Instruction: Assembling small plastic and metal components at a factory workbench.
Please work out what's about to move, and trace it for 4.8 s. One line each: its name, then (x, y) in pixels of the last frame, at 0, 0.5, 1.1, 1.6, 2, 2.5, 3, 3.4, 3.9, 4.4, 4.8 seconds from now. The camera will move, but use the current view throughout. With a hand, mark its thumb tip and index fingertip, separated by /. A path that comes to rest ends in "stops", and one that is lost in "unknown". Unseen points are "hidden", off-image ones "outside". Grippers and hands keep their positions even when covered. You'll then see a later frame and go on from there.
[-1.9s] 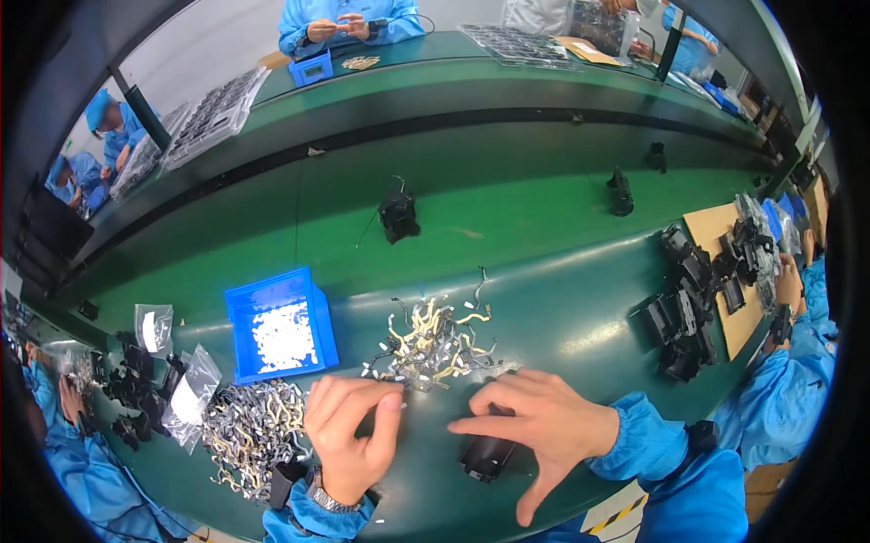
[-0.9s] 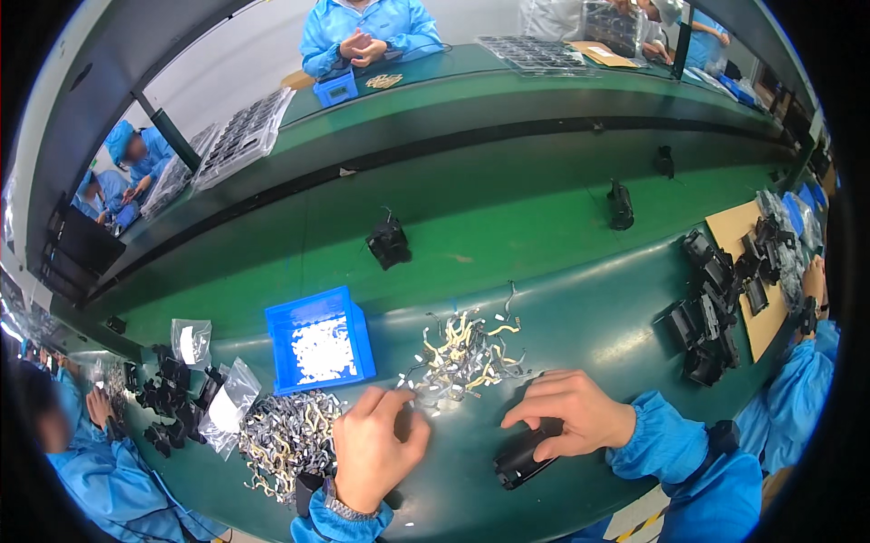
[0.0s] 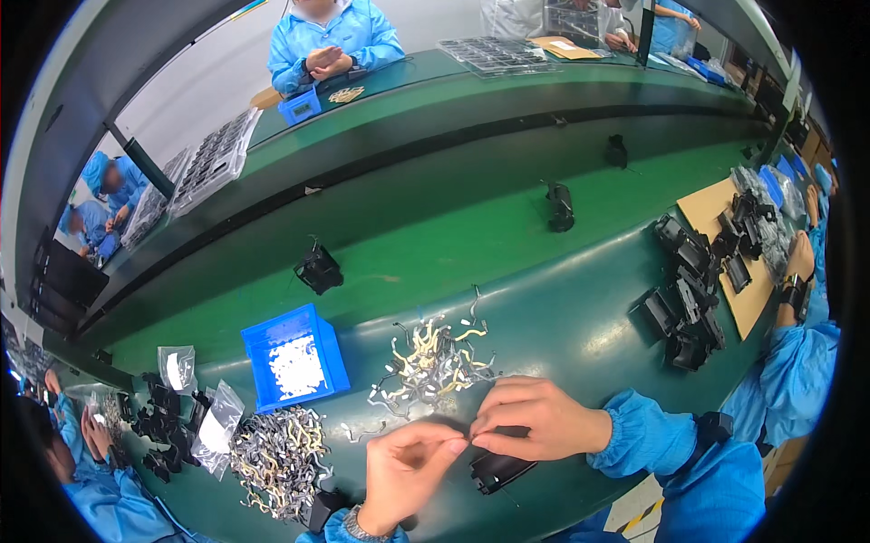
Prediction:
black plastic housing: (500, 464) (500, 464) (500, 464) (500, 464) (500, 464) (500, 464) (500, 464) (504, 466) (524, 466) (504, 455) (502, 455)
small curved metal lever: (470, 436) (476, 425) (475, 426) (470, 428) (485, 412) (477, 431) (507, 402) (506, 474) (521, 488) (515, 476) (511, 474)
left hand: (459, 444)/(458, 434) (463, 436)/(459, 431) (465, 439)/(463, 428) (418, 430)/(412, 429) (358, 424)/(365, 383) (471, 440)/(463, 433) (486, 474)/(451, 419) (489, 486)/(492, 451) (514, 487)/(527, 443) (507, 480)/(499, 442) (507, 480)/(499, 442)
right hand: (477, 448)/(474, 436) (477, 445)/(478, 435) (480, 442)/(482, 433) (476, 441)/(477, 434) (495, 427)/(488, 420) (487, 433)/(485, 424) (522, 413)/(524, 406) (539, 471)/(531, 468) (552, 481)/(547, 480) (545, 475)/(535, 469) (541, 472)/(526, 470)

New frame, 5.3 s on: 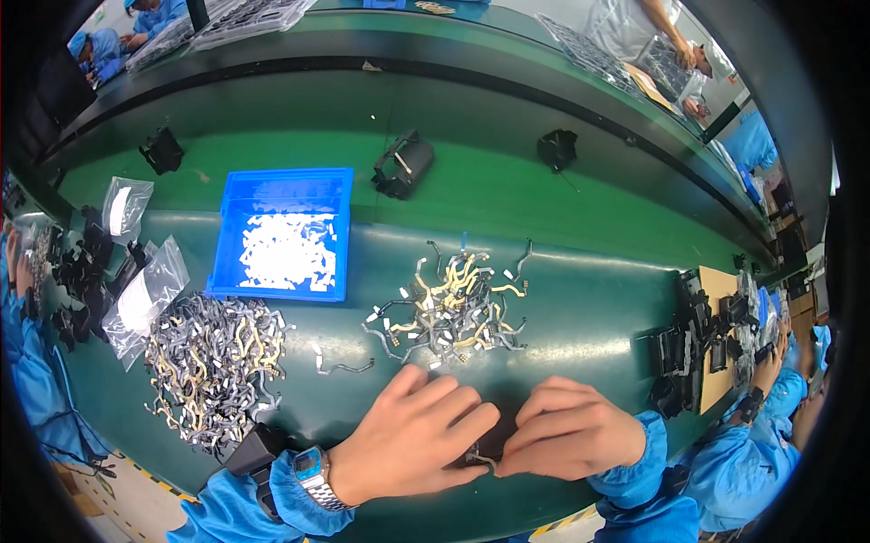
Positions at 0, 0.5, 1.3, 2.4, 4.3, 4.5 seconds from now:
black plastic housing: (487, 440) (488, 440) (482, 442) (482, 432) (504, 422) (507, 417)
small curved metal lever: (484, 462) (484, 460) (478, 463) (479, 458) (462, 408) hidden
left hand: (474, 465)/(487, 422) (477, 458)/(487, 421) (478, 464)/(486, 421) (452, 452)/(454, 440) (437, 409)/(439, 408) (447, 422)/(458, 410)
right hand: (521, 471)/(500, 470) (517, 466)/(503, 461) (507, 469)/(498, 465) (495, 467)/(482, 464) (506, 446)/(465, 401) (510, 441)/(467, 401)

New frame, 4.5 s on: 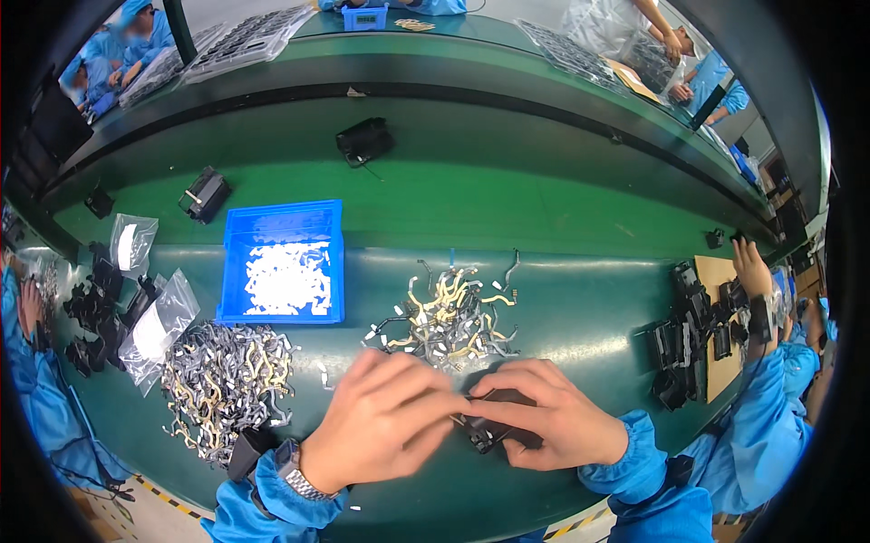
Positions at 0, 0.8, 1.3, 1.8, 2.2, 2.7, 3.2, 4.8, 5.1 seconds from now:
black plastic housing: (503, 421) (498, 416) (495, 413) (482, 406) (481, 420) (522, 192) (362, 163) stops
black plastic housing: hidden hidden hidden hidden hidden hidden (672, 338) (485, 449) (485, 449)
small curved metal lever: hidden hidden hidden hidden hidden (525, 157) (365, 127) stops
left hand: (449, 429)/(458, 416) (462, 449)/(465, 435) (471, 451)/(464, 441) (469, 445)/(464, 432) (473, 430)/(480, 409) (473, 422)/(482, 406) (465, 419)/(473, 409) (383, 356)/(398, 350) (402, 363)/(417, 354)
right hand: (513, 444)/(467, 408) (491, 450)/(497, 439) (494, 460)/(500, 449) (495, 448)/(490, 443) (508, 406)/(468, 374) (494, 222)/(537, 175) (657, 344)/(654, 303) (502, 351)/(504, 340) (496, 286)/(512, 279)

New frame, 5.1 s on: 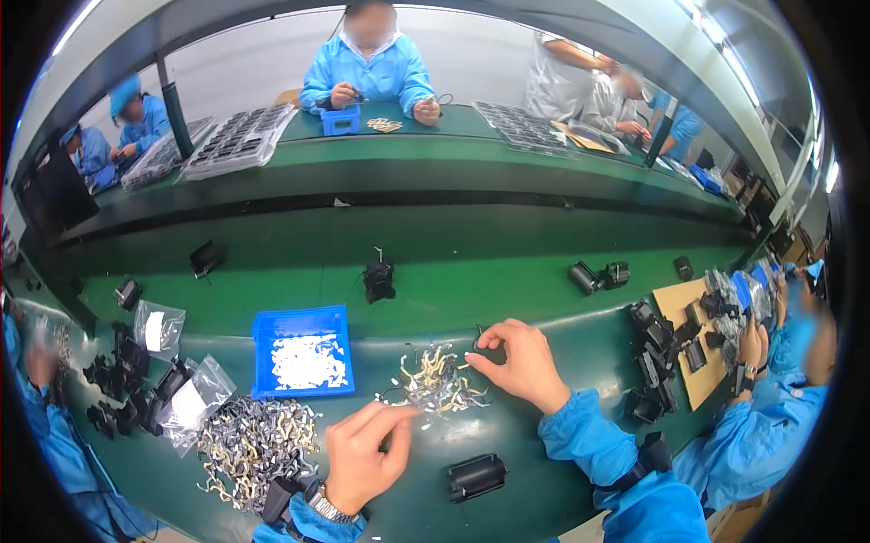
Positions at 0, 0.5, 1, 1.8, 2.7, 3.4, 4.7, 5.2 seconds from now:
small curved metal lever: (480, 335) (489, 415) (465, 452) (465, 446) (472, 437) (482, 501) (459, 471) (455, 465)
left hand: (403, 420)/(413, 412) (451, 454)/(452, 442) (452, 463)/(453, 454) (415, 443)/(429, 414) (452, 499)/(448, 455) (452, 503)/(462, 471) (454, 487)/(448, 463) (447, 480)/(447, 474)
right hand: (473, 356)/(486, 348) (477, 432)/(484, 427) (467, 464)/(466, 450) (469, 461)/(472, 451) (490, 458)/(482, 446) (513, 507)/(505, 507) (485, 490)/(476, 484) (477, 493)/(464, 466)

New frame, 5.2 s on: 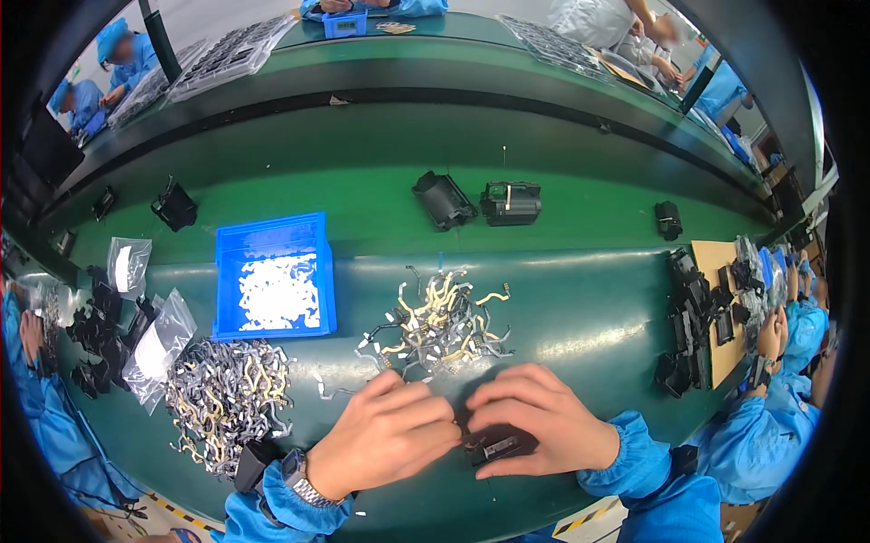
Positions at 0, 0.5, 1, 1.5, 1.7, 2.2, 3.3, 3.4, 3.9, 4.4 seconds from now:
black plastic housing: (498, 440) (497, 432) (496, 434) (494, 434) (491, 435) (498, 434) (484, 413) stops
small curved metal lever: (459, 432) (460, 412) (458, 414) (455, 411) hidden hidden hidden hidden hidden hidden
left hand: (449, 446)/(448, 440) (447, 436)/(449, 432) (450, 430)/(449, 429) (447, 424)/(450, 423) (448, 423)/(451, 423) (463, 460)/(476, 441) (465, 456)/(465, 443) stops
right hand: (482, 466)/(470, 434) (475, 465)/(466, 410) (473, 466)/(467, 412) (471, 461)/(469, 409) (473, 461)/(469, 410) (486, 467)/(474, 414) (485, 463)/(493, 451) stops

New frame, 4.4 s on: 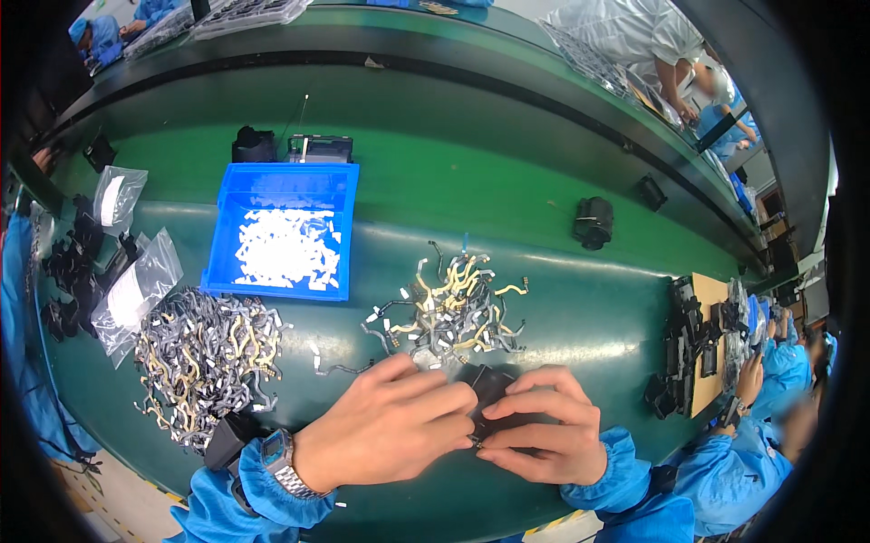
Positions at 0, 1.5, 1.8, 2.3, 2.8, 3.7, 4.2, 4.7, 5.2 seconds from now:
black plastic housing: (493, 403) (632, 400) (455, 116) (404, 103) stops
black plastic housing: (593, 223) (593, 223) (593, 223) (549, 213) (512, 439) (515, 431) (493, 450) stops
small curved metal lever: hidden (673, 401) (467, 85) (430, 70) stops
small curved metal lever: hidden hidden hidden hidden hidden hidden (432, 364) (482, 410) (470, 412)
left hand: (463, 446)/(459, 435) (463, 415)/(488, 384) (455, 404)/(474, 378) (464, 408)/(487, 387) (449, 410)/(444, 372) (409, 377)/(413, 368) (417, 373)/(422, 369) (460, 417)/(471, 413) (449, 407)/(455, 406)
right hand: (483, 453)/(490, 446) (493, 348)/(485, 274) (398, 185)/(440, 140) (523, 252)/(537, 190) (505, 473)/(479, 405) (486, 468)/(474, 428) (482, 433)/(485, 396) (490, 419)/(487, 409) (471, 420)/(476, 412)

